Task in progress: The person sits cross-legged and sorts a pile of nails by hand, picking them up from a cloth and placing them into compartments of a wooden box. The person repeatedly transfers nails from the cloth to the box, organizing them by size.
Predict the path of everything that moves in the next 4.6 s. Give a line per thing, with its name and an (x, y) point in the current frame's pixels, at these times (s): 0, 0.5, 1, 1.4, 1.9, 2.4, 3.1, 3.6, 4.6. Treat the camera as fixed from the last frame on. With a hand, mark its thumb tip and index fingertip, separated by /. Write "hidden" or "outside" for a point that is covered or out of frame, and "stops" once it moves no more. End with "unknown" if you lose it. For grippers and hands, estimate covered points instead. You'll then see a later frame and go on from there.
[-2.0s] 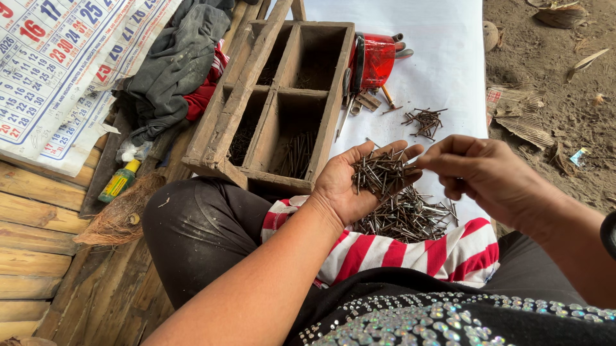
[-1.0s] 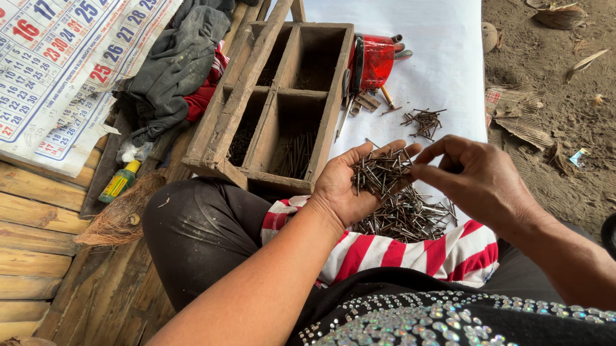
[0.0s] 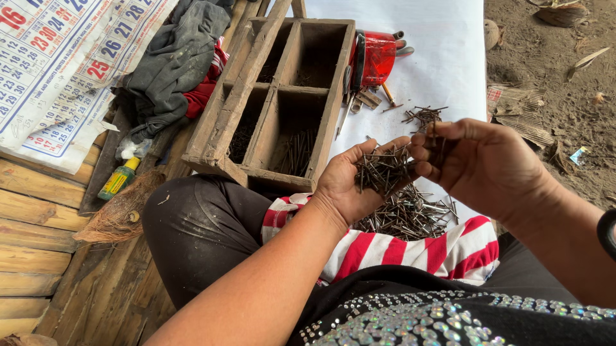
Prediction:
right hand: (446, 128)/(440, 135) (432, 149)/(432, 166) (380, 185)/(384, 166) (402, 142)/(402, 149) (399, 157)/(399, 161) (400, 178)/(400, 164) (386, 182)/(377, 166) (399, 181)/(391, 175) (436, 112)/(439, 121)

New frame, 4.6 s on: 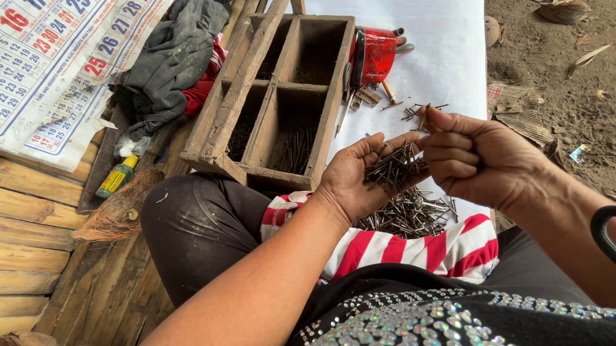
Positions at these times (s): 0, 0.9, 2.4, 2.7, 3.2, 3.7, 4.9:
handful of rusty nails: (393, 166) (396, 130) (396, 149) (393, 149) (396, 150) (408, 157) (406, 176)
left hand: (382, 135)/(419, 133) (378, 107)/(410, 102) (377, 120)/(422, 113) (383, 114)/(431, 103) (384, 121)/(432, 108) (394, 118)/(446, 118) (398, 132)/(451, 141)
right hand: (436, 109)/(439, 118) (445, 115)/(439, 118) (419, 158)/(418, 140) (409, 156)/(410, 146) (405, 195)/(396, 179) (438, 142)/(429, 132) (424, 179)/(413, 154)

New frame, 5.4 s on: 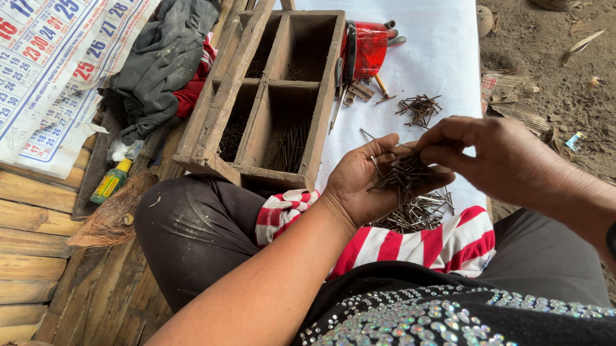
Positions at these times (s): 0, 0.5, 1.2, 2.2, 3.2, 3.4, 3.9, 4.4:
handful of rusty nails: (403, 172) (398, 170) (397, 166) (387, 158) (380, 134) stops
small rusty nail: hidden hidden (412, 138) (468, 115) hidden hidden hidden hidden
left hand: (394, 135)/(438, 141) (380, 140)/(424, 138) (382, 134)/(429, 134) (367, 126)/(415, 123) (359, 109)/(400, 106) (356, 109)/(396, 106) stops
right hand: (428, 157)/(422, 145) (437, 155)/(434, 146) (420, 145)/(426, 140) (472, 113)/(459, 109) (458, 79)/(449, 81) (446, 80)/(440, 74) (410, 139)/(404, 126) (412, 121)/(412, 124)

